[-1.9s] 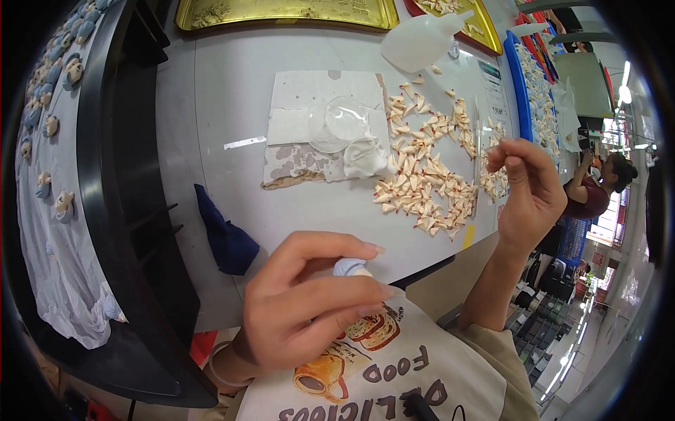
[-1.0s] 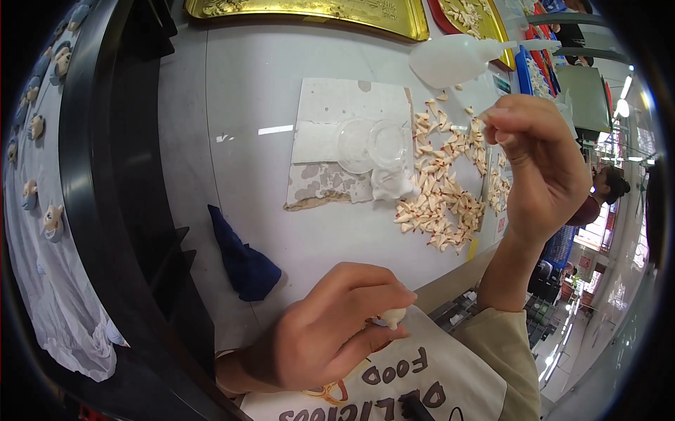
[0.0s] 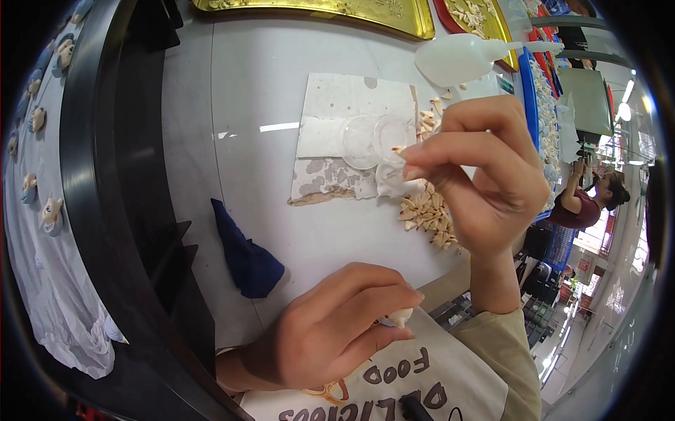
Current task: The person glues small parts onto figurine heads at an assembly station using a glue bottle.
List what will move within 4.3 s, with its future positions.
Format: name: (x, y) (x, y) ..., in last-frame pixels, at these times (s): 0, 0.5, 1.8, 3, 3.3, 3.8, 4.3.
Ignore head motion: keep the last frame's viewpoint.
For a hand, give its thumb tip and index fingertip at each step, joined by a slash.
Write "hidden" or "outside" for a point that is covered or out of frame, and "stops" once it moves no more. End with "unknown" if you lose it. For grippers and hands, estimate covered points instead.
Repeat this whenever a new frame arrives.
blue-haired figurine head: (398, 315) (371, 309) (488, 178) hidden hidden hidden hidden
small cream pointed part: (402, 151) (432, 279) hidden hidden hidden hidden hidden
white liner sheet: (47, 253) (47, 253) (47, 253) (29, 188) hidden (41, 175) (26, 183)
left hand: (399, 333)/(415, 299) (381, 332)/(381, 287) (385, 323)/(339, 236) (112, 342)/(81, 275) (138, 361)/(129, 335) (134, 335)/(108, 313) (114, 339)/(90, 319)
right hand: (421, 164)/(421, 148) (432, 289)/(454, 267) (457, 227)/(473, 197) (556, 173)/(558, 163) (559, 174)/(560, 163) (555, 176)/(555, 168) (554, 183)/(552, 175)

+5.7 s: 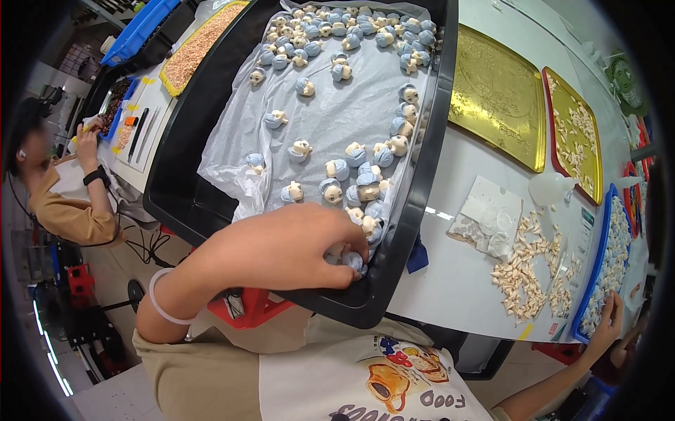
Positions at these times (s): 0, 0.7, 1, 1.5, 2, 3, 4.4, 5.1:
white liner sheet: (316, 121) (316, 121) (316, 121) (327, 119) (323, 122) (325, 122) (340, 123) (340, 123)
blue-haired figurine head: hidden hidden hidden hidden hidden hidden (384, 123) (395, 138)
left hand: (350, 274)/(353, 252) (347, 274)/(352, 260) (353, 271)/(357, 251) (348, 262)/(348, 244) (355, 259)/(354, 244) (355, 272)/(349, 257) (397, 127)/(388, 113) (342, 182)/(328, 164)

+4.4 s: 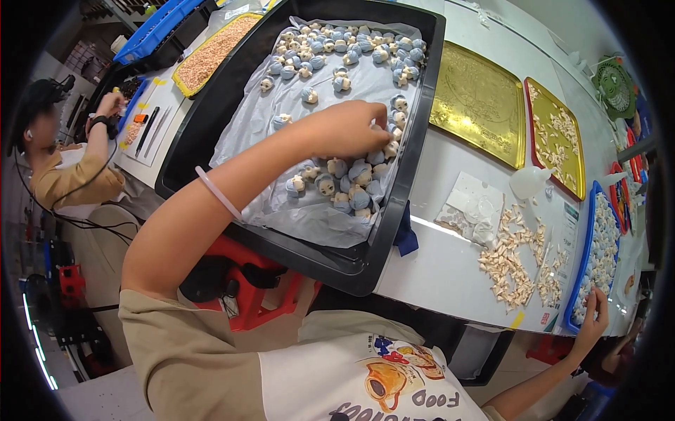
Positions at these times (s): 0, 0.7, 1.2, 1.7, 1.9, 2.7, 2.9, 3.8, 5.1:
blue-haired figurine head: (378, 126) (387, 139) (387, 139) (387, 139) (387, 139) (387, 139) hidden hidden hidden
left hand: (389, 130)/(381, 119) (341, 172)/(329, 160) (290, 167)/(289, 151) (288, 133)/(292, 119) (323, 150)/(318, 147) (328, 228)/(349, 203) (307, 228)/(330, 201) (295, 191)/(317, 168) (443, 322)/(458, 302)
right hand: (594, 296)/(592, 291) (596, 295)/(595, 289) (595, 296)/(594, 290) (595, 294)/(594, 288) (597, 295)/(595, 290) (589, 296)/(590, 291) (582, 292)/(585, 287) (547, 272)/(551, 272) (544, 243)/(551, 237)

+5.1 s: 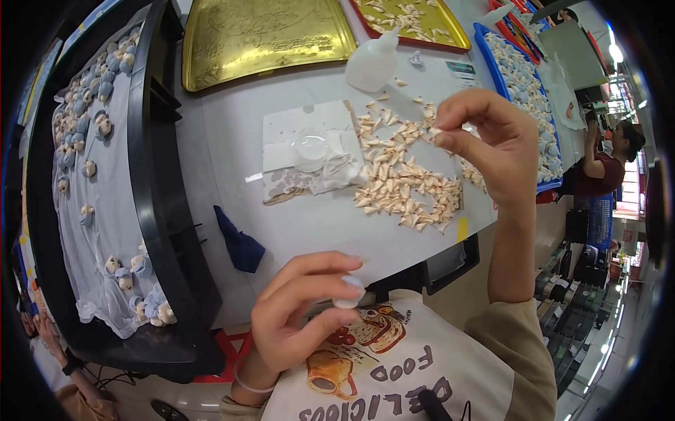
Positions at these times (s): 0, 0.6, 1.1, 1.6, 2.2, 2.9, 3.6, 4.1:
blue-haired figurine head: (349, 292) (341, 277) (329, 281) (330, 268) (336, 273) (325, 263) stops
small cream pointed part: (433, 133) (307, 146) (308, 133) (359, 282) (346, 272) (338, 270) stops
left hand: (355, 314)/(355, 286) (343, 291)/(346, 263) (354, 302)/(337, 269) (343, 292)/(333, 247) (349, 292)/(333, 253) (350, 290)/(321, 248) (349, 285)/(325, 248) (347, 287)/(327, 251)
right hand: (441, 134)/(447, 121) (321, 132)/(313, 123) (331, 129)/(329, 112) (359, 282)/(380, 269) (345, 265)/(367, 263) (437, 189)/(434, 170) (449, 160)/(453, 153) (479, 153)/(474, 138)

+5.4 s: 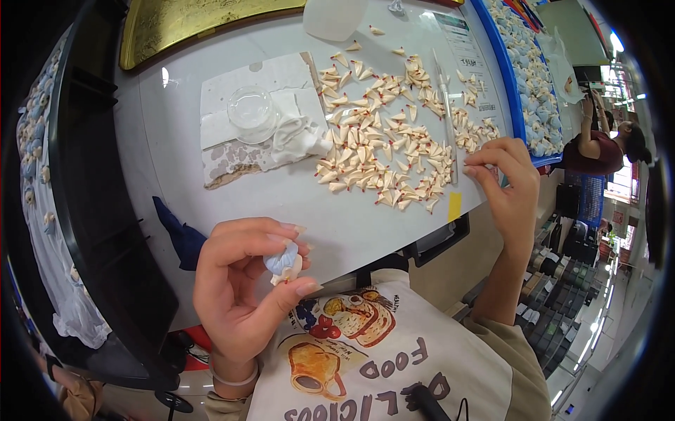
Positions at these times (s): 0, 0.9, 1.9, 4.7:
blue-haired figurine head: (283, 261) (300, 281) (328, 306) hidden
small cream pointed part: hidden (470, 159) (264, 99) hidden
left hand: (313, 281)/(276, 242) (322, 292)/(305, 253) (338, 325)/(339, 286) (143, 413)/(123, 389)
right hand: (476, 170)/(479, 160) (475, 162)/(474, 145) (317, 97)/(280, 90) (524, 118)/(525, 103)

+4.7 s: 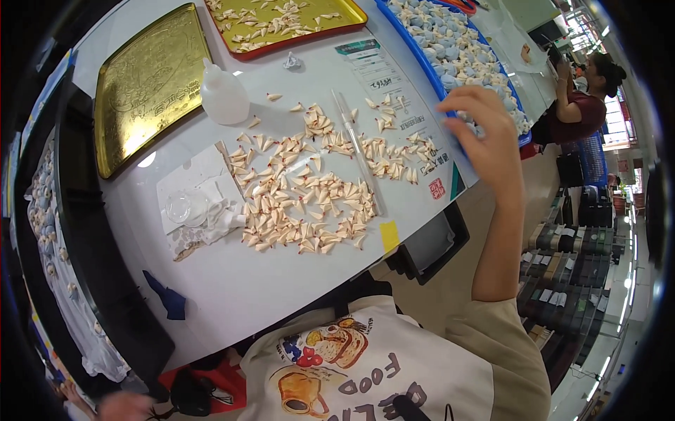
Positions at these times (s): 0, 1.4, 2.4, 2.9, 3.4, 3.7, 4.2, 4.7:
blue-haired figurine head: hidden (118, 365) (226, 322) (227, 320) (222, 309) (214, 313) (229, 314) (223, 310)
small cream pointed part: hidden hidden (213, 187) (175, 209) (177, 210) (215, 329) (226, 318) (234, 311)
left hand: outside/(130, 405) (131, 370)/(116, 357) (227, 332)/(223, 303) (240, 342)/(218, 304) (230, 331)/(216, 292) (234, 334)/(201, 296) (257, 338)/(219, 305) (250, 332)/(213, 295)
right hand: (455, 113)/(450, 97) (430, 133)/(426, 124) (223, 173)/(211, 167) (187, 207)/(166, 194) (188, 207)/(173, 192) (215, 329)/(220, 318) (229, 312)/(230, 310) (297, 213)/(266, 202)

